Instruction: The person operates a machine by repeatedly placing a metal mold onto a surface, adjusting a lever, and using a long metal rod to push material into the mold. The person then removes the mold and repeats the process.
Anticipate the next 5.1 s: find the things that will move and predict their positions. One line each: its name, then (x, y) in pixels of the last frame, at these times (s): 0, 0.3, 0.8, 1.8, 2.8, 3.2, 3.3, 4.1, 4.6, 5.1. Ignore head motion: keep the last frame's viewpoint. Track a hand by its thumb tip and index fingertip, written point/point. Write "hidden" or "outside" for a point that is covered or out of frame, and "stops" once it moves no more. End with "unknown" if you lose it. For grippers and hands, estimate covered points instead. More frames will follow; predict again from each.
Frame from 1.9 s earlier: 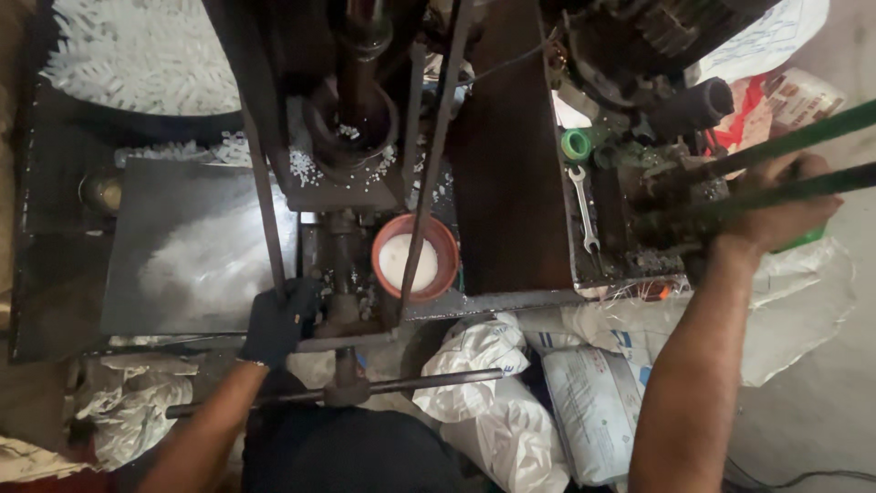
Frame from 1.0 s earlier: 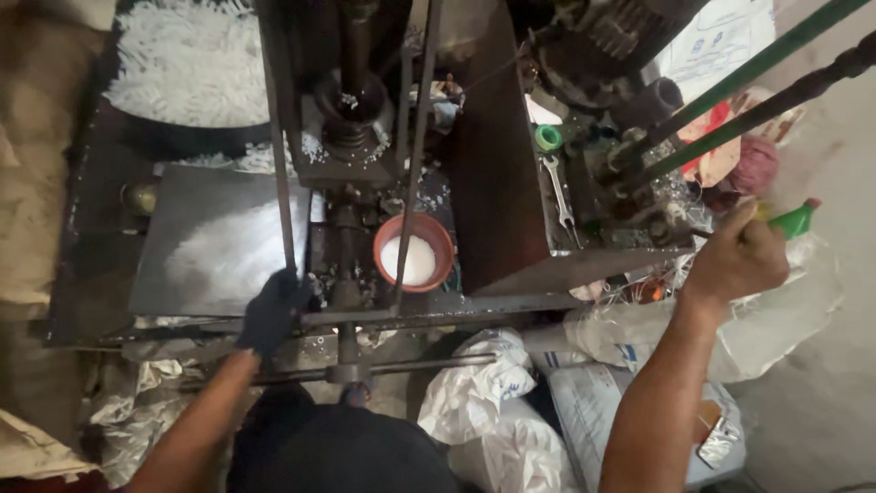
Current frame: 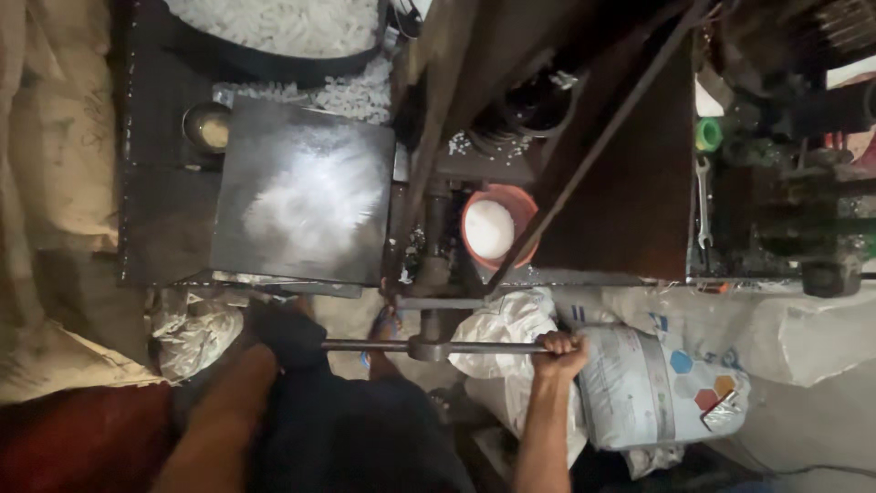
flat metal mold half: hidden hidden hidden hidden (324, 201) (312, 194) (311, 195) (314, 212) (325, 230) (372, 183)
left hand: (315, 350)/(309, 346) (327, 336)/(320, 329) (313, 258)/(328, 252) (410, 171)/(403, 147) (327, 207)/(291, 173) (309, 204)/(283, 165) (307, 204)/(283, 166) (245, 220)/(256, 221) (299, 269)/(297, 231) (378, 188)/(376, 170)
right hand: (590, 330)/(578, 340) (604, 349)/(574, 362) (255, 334)/(258, 326) (467, 182)/(461, 177) (449, 165)/(452, 160) (475, 196)/(479, 185) (497, 193)/(496, 189) (286, 224)/(343, 183) (299, 247)/(350, 202) (434, 243)/(439, 240)

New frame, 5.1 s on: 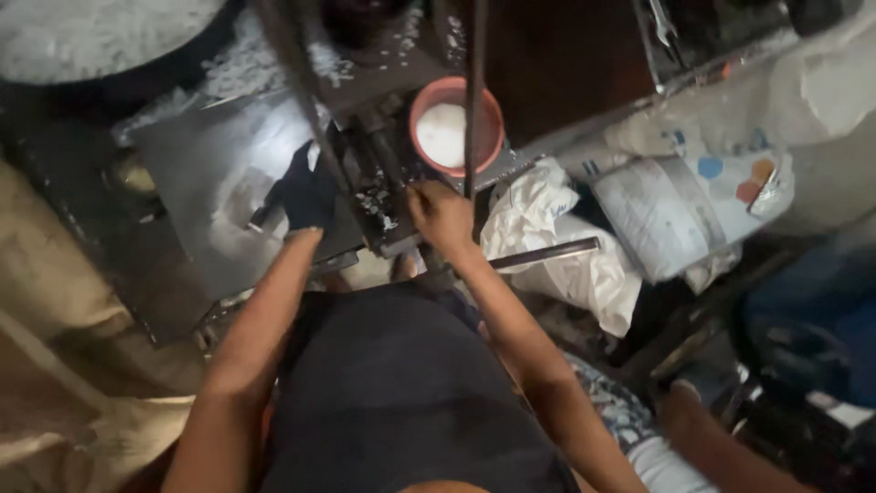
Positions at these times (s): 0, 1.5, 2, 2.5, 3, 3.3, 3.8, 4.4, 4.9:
metal mold block with guide pins: (246, 199) (266, 215) (296, 206) (271, 213) (271, 210) (267, 210) (273, 207) (269, 211) (253, 194)
metal mold insert with row of pins: hidden hidden hidden (230, 208) (227, 194) (222, 189) (224, 197) (214, 214) (208, 194)
white molded plastic piece: hidden (279, 194) (276, 202) (272, 210) (269, 217) (285, 221) (253, 135) hidden hidden
left hand: (323, 159)/(312, 141) (250, 190)/(266, 178) (308, 224)/(296, 179) (254, 232)/(221, 168) (226, 193)/(220, 182) (227, 190)/(218, 186) (239, 252)/(206, 217) (254, 236)/(194, 207) (274, 235)/(265, 234)
right hand: (405, 191)/(408, 185) (410, 181)/(416, 179) (405, 184)/(412, 183) (353, 225)/(353, 217) (273, 216)/(278, 220) (302, 224)/(300, 228) (273, 148)/(271, 153) (260, 195)/(215, 172) (255, 216)/(240, 201)

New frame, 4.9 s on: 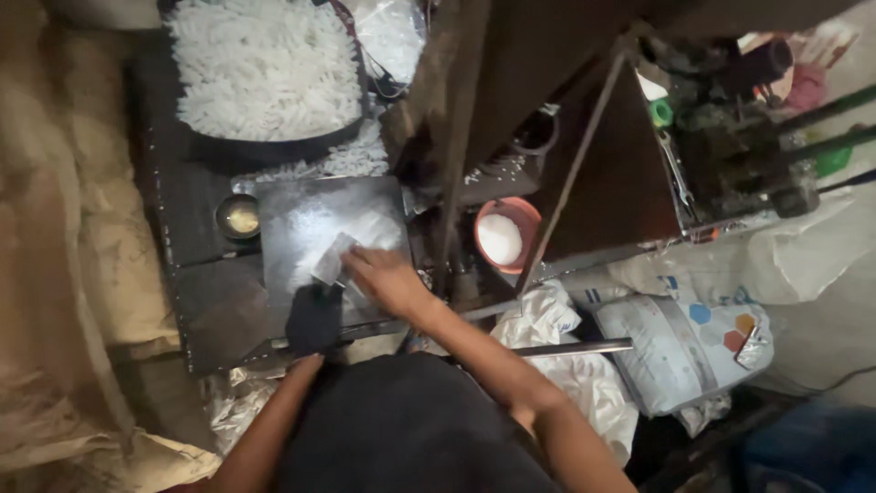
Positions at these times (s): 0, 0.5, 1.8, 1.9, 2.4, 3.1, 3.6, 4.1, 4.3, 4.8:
long metal T-bar vise handle: (468, 356) (468, 356) (468, 356) (468, 356) (468, 356) (468, 356) (473, 365) (450, 377) stops
metal mold block with guide pins: (335, 260) (327, 275) (336, 263) (339, 266) (396, 207) hidden hidden hidden hidden hidden
flat metal mold half: hidden hidden (351, 276) (352, 278) (405, 216) hidden hidden hidden hidden hidden
left hand: (341, 299)/(331, 296) (415, 231)/(405, 222) (342, 288)/(322, 256) (348, 292)/(321, 256) (393, 235)/(378, 197) (419, 208)/(414, 187) (381, 253)/(390, 254) (380, 356)/(388, 347) (388, 391)/(395, 384) (389, 407)/(394, 399)
right hand: (356, 280)/(349, 265) (481, 288)/(485, 284) (349, 289)/(368, 256) (358, 294)/(365, 268) (472, 268)/(476, 262) (473, 269)/(477, 265) (498, 325)/(503, 320) (477, 349)/(462, 344) (539, 355)/(519, 348) (601, 304)/(582, 321)

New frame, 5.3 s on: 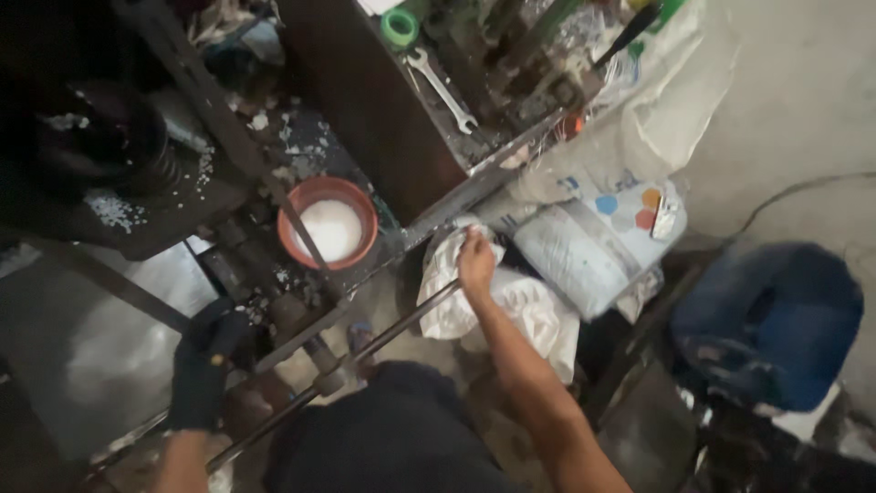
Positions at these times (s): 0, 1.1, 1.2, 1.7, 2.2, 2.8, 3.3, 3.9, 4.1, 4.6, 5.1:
long metal T-bar vise handle: (333, 375) (320, 396) (320, 396) (320, 396) (320, 396) (320, 396) (330, 386) (337, 380) (338, 379) (333, 375) (326, 369)
black control lever: (627, 37) outside outside outside outside (617, 70) (612, 74) (624, 38) (627, 26) outside outside
left hand: (230, 330)/(226, 313) (205, 332)/(215, 323) (207, 332)/(216, 322) (202, 329)/(221, 328) (201, 334)/(217, 331) (201, 326)/(214, 320) (252, 459)/(226, 430) (225, 469)/(219, 468) (231, 458)/(225, 459) (241, 418)/(244, 420) (103, 395)/(122, 385)
right hand: (476, 225)/(468, 236) outside outside outside outside (625, 48)/(623, 79) (637, 50)/(634, 45) (450, 262)/(445, 278) (457, 260)/(446, 282) outside (145, 456)/(156, 448)

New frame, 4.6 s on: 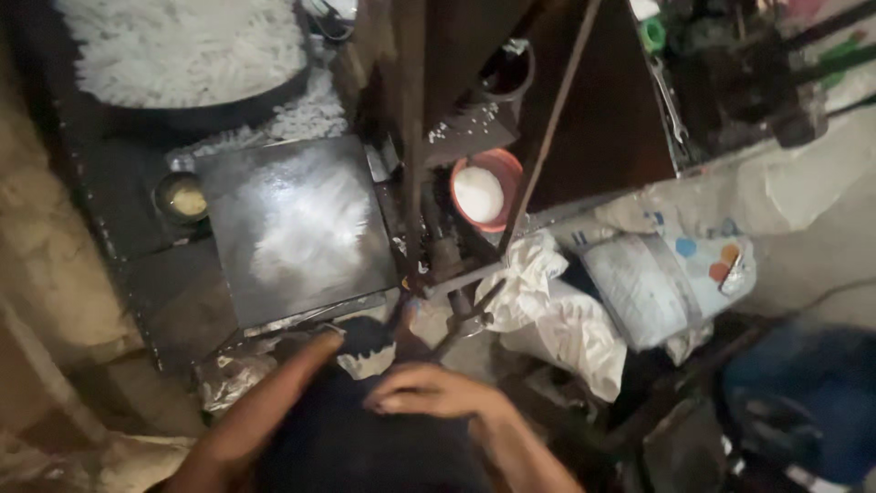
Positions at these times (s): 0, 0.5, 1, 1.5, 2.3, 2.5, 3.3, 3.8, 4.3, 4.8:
metal mold block with guide pins: hidden hidden hidden hidden (302, 227) (302, 227) (302, 227) (303, 239) (304, 252) (318, 250)
flat metal mold half: hidden hidden hidden hidden (323, 244) (321, 239) (371, 200) hidden hidden hidden
left hand: (385, 337)/(381, 340) (309, 279)/(319, 276) (407, 177)/(395, 160) (383, 172)/(359, 142) (263, 284)/(271, 284) (276, 300)/(279, 293) (380, 203)/(374, 188) (368, 179)/(361, 172) (324, 278)/(294, 223) (319, 228)/(327, 216)
right hand: (401, 404)/(389, 402) (336, 339)/(338, 336) (453, 162)/(447, 154) (443, 164)/(433, 166) (297, 267)/(339, 206) (301, 265)/(338, 208) (458, 245)/(461, 239) (459, 241)/(463, 237) (459, 221)/(463, 234) (457, 225)/(463, 243)

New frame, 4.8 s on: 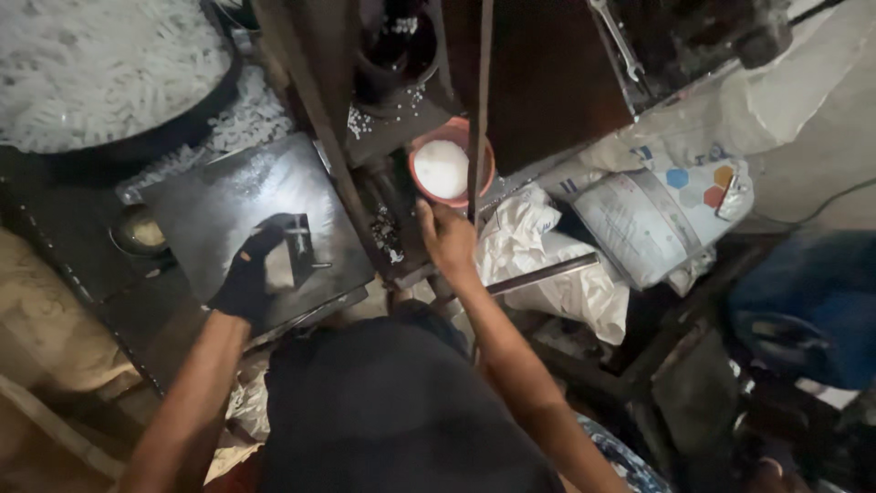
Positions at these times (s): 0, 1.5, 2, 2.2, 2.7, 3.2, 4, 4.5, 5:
metal mold block with guide pins: (285, 255) (281, 242) (276, 250) (278, 249) (286, 243) (273, 249) (259, 248) stops
flat metal mold half: hidden hidden hidden hidden hidden hidden hidden (331, 201) (313, 248)
metal mold insert with row of pins: hidden (252, 228) (243, 237) (241, 240) (248, 239) (241, 250) hidden hidden hidden
white molded plastic piece: (297, 233) (287, 247) (302, 255) (317, 241) hidden hidden hidden hidden hidden
left hand: (279, 233)/(286, 218) (242, 226)/(242, 223) (232, 239)/(230, 233) (215, 272)/(216, 256) (278, 299)/(229, 260) (278, 270)/(236, 256) (331, 205)/(322, 183) (339, 203)/(328, 191) (258, 297)/(237, 283)
right hand: (421, 204)/(431, 221) (290, 246)/(291, 249) (322, 258)/(319, 260) (333, 245)/(328, 248) (191, 80)/(184, 79) (280, 232)/(239, 221) (421, 213)/(428, 216) (417, 222)/(420, 220) (304, 260)/(321, 217)

